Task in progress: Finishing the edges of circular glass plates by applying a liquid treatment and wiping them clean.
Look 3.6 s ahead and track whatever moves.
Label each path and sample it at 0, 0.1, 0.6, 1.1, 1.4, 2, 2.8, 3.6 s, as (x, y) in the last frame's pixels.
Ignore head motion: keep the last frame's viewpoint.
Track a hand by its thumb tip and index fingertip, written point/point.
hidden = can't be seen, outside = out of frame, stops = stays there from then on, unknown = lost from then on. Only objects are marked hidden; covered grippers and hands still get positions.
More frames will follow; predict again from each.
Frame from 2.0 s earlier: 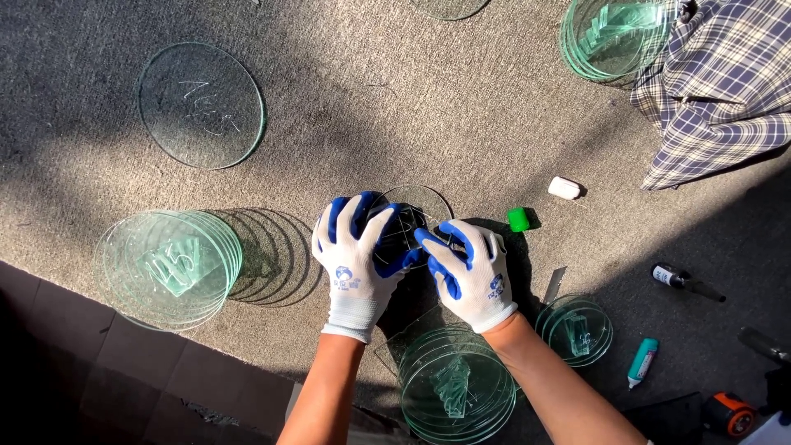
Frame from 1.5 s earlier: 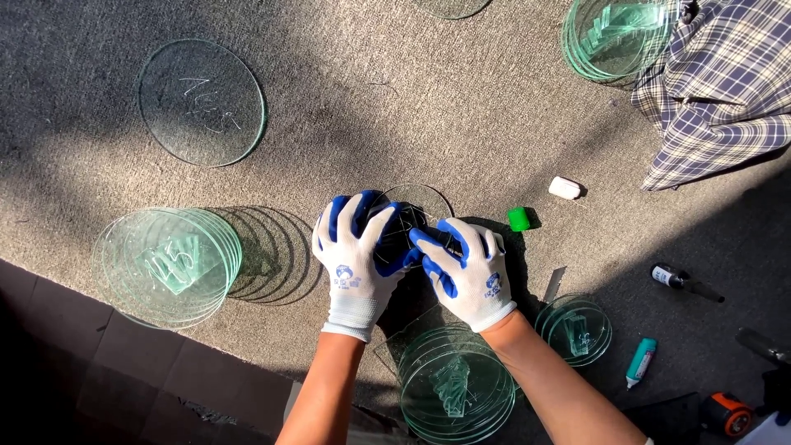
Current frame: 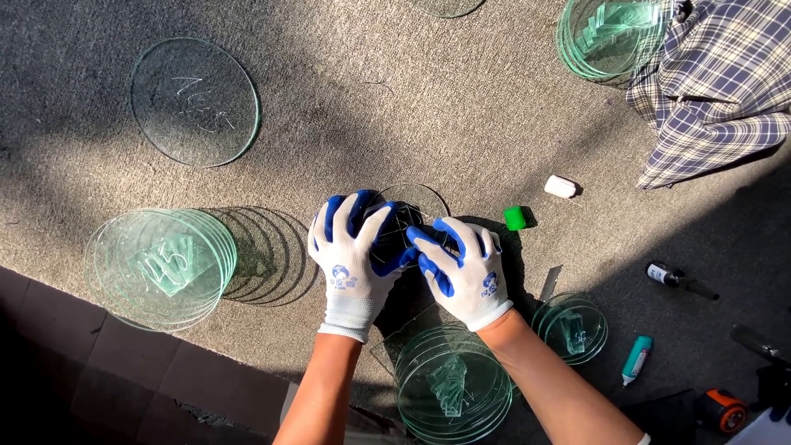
left hand: (412, 266)/(389, 207) (416, 257)/(388, 207) (414, 256)/(389, 206) (416, 250)/(388, 207) (415, 256)/(388, 207) (417, 252)/(389, 208) (420, 252)/(389, 204) (367, 311)/(324, 272)
right hand: (426, 259)/(409, 236) (427, 259)/(409, 237) (427, 259)/(410, 237) (426, 257)/(409, 235) (427, 257)/(410, 237) (427, 257)/(411, 238) (430, 254)/(414, 228) (463, 245)/(467, 212)

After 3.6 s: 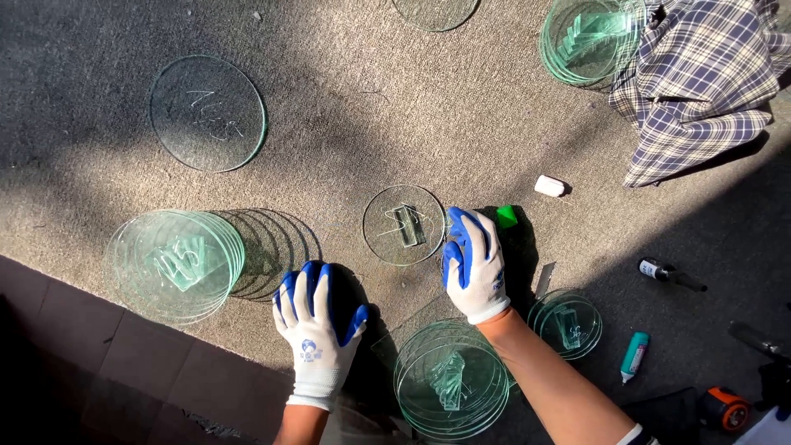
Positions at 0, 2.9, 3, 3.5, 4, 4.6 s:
left hand: (366, 309)/(325, 271) (379, 289)/(338, 212) (377, 295)/(334, 219) (381, 300)/(330, 225) (400, 279)/(370, 189) outside/(524, 427)

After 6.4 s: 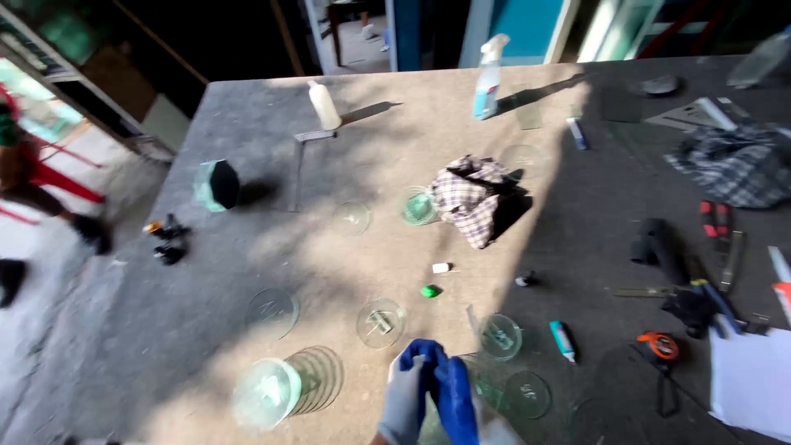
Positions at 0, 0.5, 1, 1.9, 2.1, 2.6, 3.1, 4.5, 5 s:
blue and white work glove: hidden hidden (461, 372) (634, 369) (657, 358) (597, 388) (523, 418) (616, 232) (616, 232)
blue and white work glove: hidden hidden hidden (556, 390) (614, 370) (497, 430) (511, 371) (585, 259) (585, 259)
left hand: (428, 359)/(441, 353) (394, 329)/(405, 319) (475, 386)/(485, 355) (452, 389)/(479, 367) (404, 400)/(417, 374) (471, 392)/(483, 390) (487, 331)/(507, 333) (392, 343)/(360, 295) (392, 344)/(364, 298)
right hand: (456, 375)/(425, 362) (461, 328)/(433, 314) (494, 381)/(500, 398) (642, 382)/(642, 384) (653, 371)/(651, 365) (599, 386)/(601, 391) (560, 396)/(565, 361) (466, 312)/(476, 311) (463, 304)/(467, 314)

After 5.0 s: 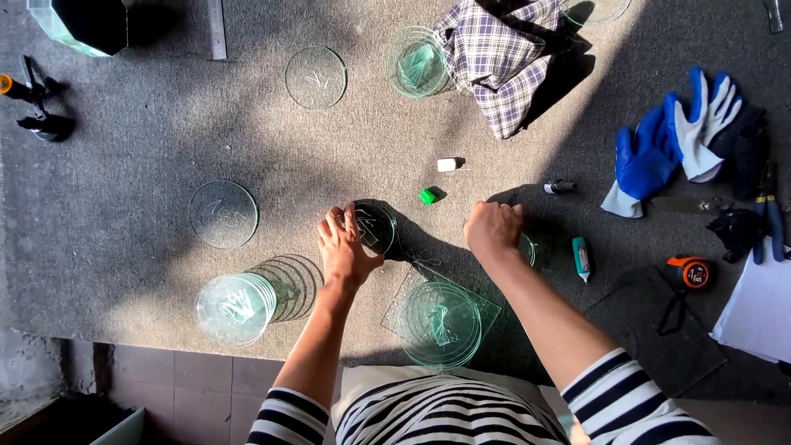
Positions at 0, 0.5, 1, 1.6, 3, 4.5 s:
round glass plate with rectangular glass handle: (368, 229) (364, 239) (379, 302) (466, 396) (513, 406) (535, 414)
utility knife blade: hidden (456, 225) (441, 303) (488, 383) (500, 390) (517, 374)
left hand: (384, 265)/(347, 208) (362, 271)/(323, 210) (400, 354)/(361, 247) outside/(459, 326) outside/(506, 336) outside/(540, 345)
right hand: (476, 221)/(477, 230) (458, 225)/(462, 228) (449, 295)/(439, 288) (492, 367)/(477, 362) (519, 377)/(514, 369) (526, 357)/(520, 340)

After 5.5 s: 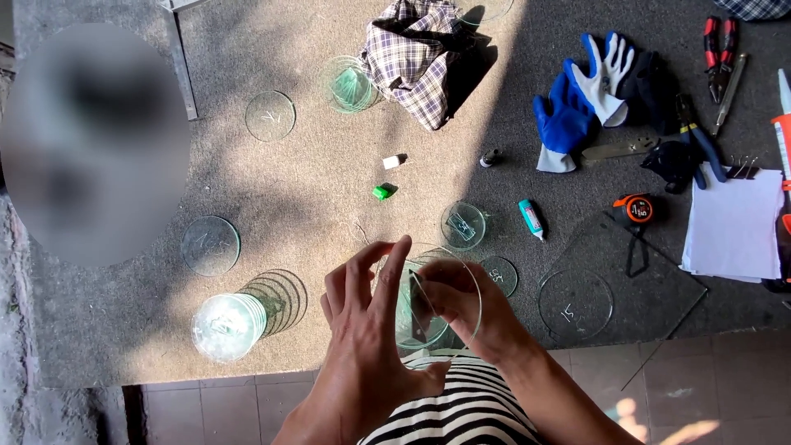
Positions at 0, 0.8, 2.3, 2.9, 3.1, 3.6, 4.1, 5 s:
utility knife blade: (419, 308) (448, 290) (447, 322) (427, 312) (435, 313) (439, 305) (440, 300) (428, 314)
right hand: (428, 286)/(416, 279) (447, 293)/(436, 292) (432, 312)/(424, 312) (414, 293)/(405, 297) (420, 290)/(416, 288) (421, 287)/(417, 293) (422, 280)/(417, 286) (415, 291)/(410, 294)

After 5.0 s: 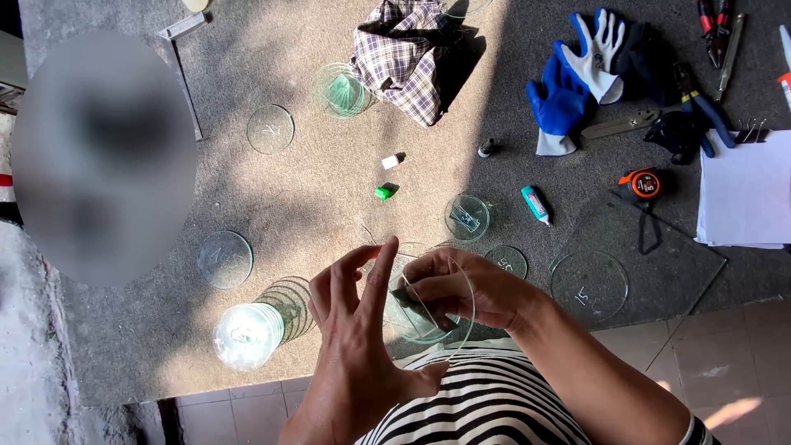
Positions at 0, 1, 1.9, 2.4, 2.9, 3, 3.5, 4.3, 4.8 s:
round glass plate with rectangular glass handle: (417, 305) (415, 305) (411, 311) (411, 312) (412, 317) (411, 317) (418, 317) (415, 318) (411, 321)
utility knife blade: (423, 310) (411, 308) (407, 328) (413, 328) (412, 340) (417, 327) (411, 337) (429, 299) (435, 285)
left hand: (440, 369)/(395, 241) (454, 368)/(388, 243) (447, 374)/(383, 246) (443, 372)/(378, 246) (447, 381)/(381, 249) (446, 381)/(381, 250) (451, 381)/(386, 250) (452, 378)/(388, 250) (450, 385)/(385, 254)
right hand: (408, 289)/(404, 292) (395, 287)/(383, 289) (391, 311)/(381, 317) (393, 315)/(383, 324) (396, 319)/(386, 323) (396, 319)/(385, 324) (392, 319)/(380, 324) (409, 292)/(396, 297) (422, 275)/(408, 273)

